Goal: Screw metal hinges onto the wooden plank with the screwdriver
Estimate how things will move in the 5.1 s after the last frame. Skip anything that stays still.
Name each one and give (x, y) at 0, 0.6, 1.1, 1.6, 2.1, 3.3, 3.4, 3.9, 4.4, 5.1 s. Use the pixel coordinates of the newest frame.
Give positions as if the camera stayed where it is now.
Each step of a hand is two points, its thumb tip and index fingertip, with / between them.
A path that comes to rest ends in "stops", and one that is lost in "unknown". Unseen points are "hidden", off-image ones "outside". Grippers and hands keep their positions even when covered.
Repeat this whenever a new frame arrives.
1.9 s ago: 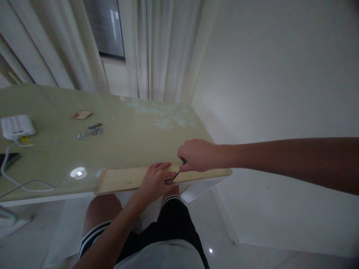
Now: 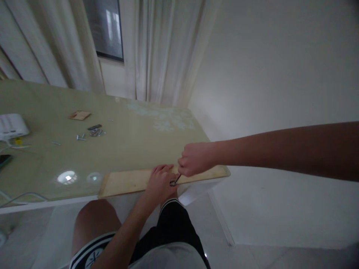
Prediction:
green-handled screwdriver: (183, 170) (186, 172) (183, 166) (185, 165) (194, 165) (193, 162) (190, 163) (187, 160) (194, 164) (197, 167)
left hand: (176, 185)/(179, 177) (175, 184)/(178, 177) (175, 185)/(178, 178) (174, 185)/(176, 181) (172, 184)/(173, 182) (175, 185)/(175, 181) (175, 185)/(176, 180) (174, 186)/(174, 186) (177, 183)/(177, 171) (174, 184)/(176, 178)
right hand: (188, 168)/(189, 169) (185, 173)/(186, 175) (183, 173)/(186, 164) (169, 147)/(172, 151) (186, 168)/(182, 172) (187, 163)/(173, 161) (184, 162)/(173, 168) (175, 151)/(165, 151) (189, 178)/(166, 170) (184, 168)/(176, 160)

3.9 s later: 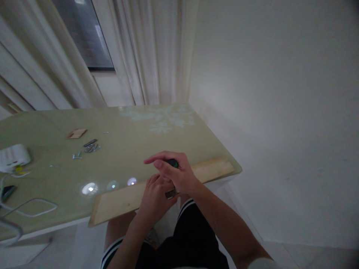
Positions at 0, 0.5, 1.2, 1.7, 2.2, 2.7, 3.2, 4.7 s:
green-handled screwdriver: (174, 168) (178, 175) (183, 179) (176, 168) (179, 175) (175, 174) (174, 171) (181, 175)
left hand: (175, 193)/(175, 193) (178, 190)/(176, 177) (175, 191)/(177, 184) (177, 193)/(175, 191) (175, 191)/(177, 185) (176, 191)/(175, 190) (177, 191)/(175, 190) (177, 191)/(177, 184)
right hand: (155, 162)/(147, 162) (170, 196)/(143, 188) (164, 183)/(154, 174) (156, 163)/(151, 162) (176, 174)/(161, 184) (160, 162)/(151, 166) (155, 156)/(149, 163) (168, 175)/(156, 183)

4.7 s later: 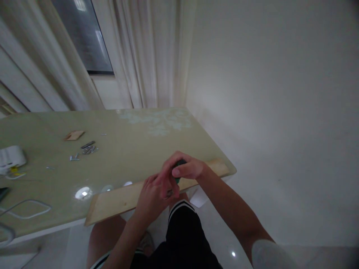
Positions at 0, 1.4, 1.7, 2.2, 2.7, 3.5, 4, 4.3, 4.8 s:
green-handled screwdriver: (178, 173) (173, 174) (178, 166) (174, 171) (172, 170) (170, 177) (177, 176) (174, 185) (178, 183)
right hand: (165, 173)/(154, 182) (160, 171)/(147, 169) (172, 143)/(169, 152) (159, 158)/(158, 167) (155, 155)/(155, 164) (161, 186)/(166, 171) (172, 175)/(185, 164) (171, 184)/(171, 184) (179, 182)/(181, 182)

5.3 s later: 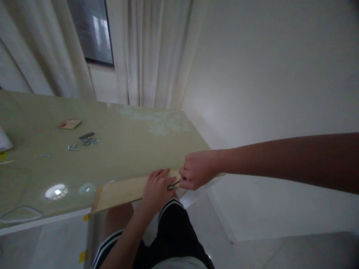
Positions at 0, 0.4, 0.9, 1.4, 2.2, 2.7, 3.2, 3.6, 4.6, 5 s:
green-handled screwdriver: (184, 177) (181, 173) (200, 181) (182, 205) (177, 193) (178, 194) (177, 194) (178, 194) (179, 189) (192, 179)
left hand: (173, 188)/(176, 181) (172, 188)/(176, 179) (158, 189)/(166, 181) (154, 195)/(165, 185) (164, 200)/(160, 198) (163, 202)/(158, 197) (167, 204)/(159, 197) (166, 199)/(161, 198) (167, 199)/(164, 195) (166, 193)/(166, 187)
right hand: (185, 179)/(186, 179) (184, 176)/(185, 168) (198, 185)/(201, 185) (181, 210)/(177, 208) (173, 196)/(171, 196) (173, 197)/(170, 197) (173, 197)/(170, 198) (173, 197)/(169, 198) (172, 189)/(169, 199) (186, 179)/(184, 183)

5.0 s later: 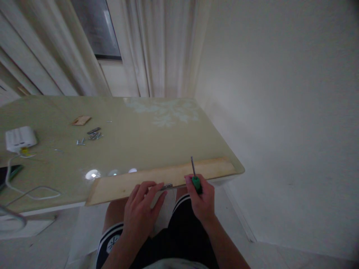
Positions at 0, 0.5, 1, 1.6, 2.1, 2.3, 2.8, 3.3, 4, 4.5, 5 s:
green-handled screwdriver: (195, 179) (184, 153) (182, 155) (173, 148) (172, 141) (172, 151) (175, 161) (181, 153) (171, 171) stops
long wooden plank: (164, 178) (163, 180) (163, 179) (160, 172) (160, 165) (161, 172) (163, 183) (165, 177) (168, 177) (167, 178) hidden
small metal hinge: (167, 187) (167, 188) (165, 189) (164, 173) (163, 164) (164, 176) (165, 192) (168, 186) (168, 185) (168, 186) hidden
left hand: (164, 193)/(164, 185) (159, 196)/(168, 193) (158, 191)/(161, 178) (154, 175)/(155, 171) (154, 169)/(150, 169) (153, 177)/(155, 173) (146, 194)/(158, 185) (161, 190)/(157, 177) (160, 190)/(161, 175) (160, 191)/(161, 175) unknown
right hand: (186, 179)/(185, 182) (181, 157)/(184, 164) (179, 158)/(182, 165) (171, 152)/(175, 157) (169, 146)/(174, 148) (171, 155)/(175, 156) (174, 165)/(177, 166) (185, 158)/(185, 154) (169, 162)/(173, 155) stops

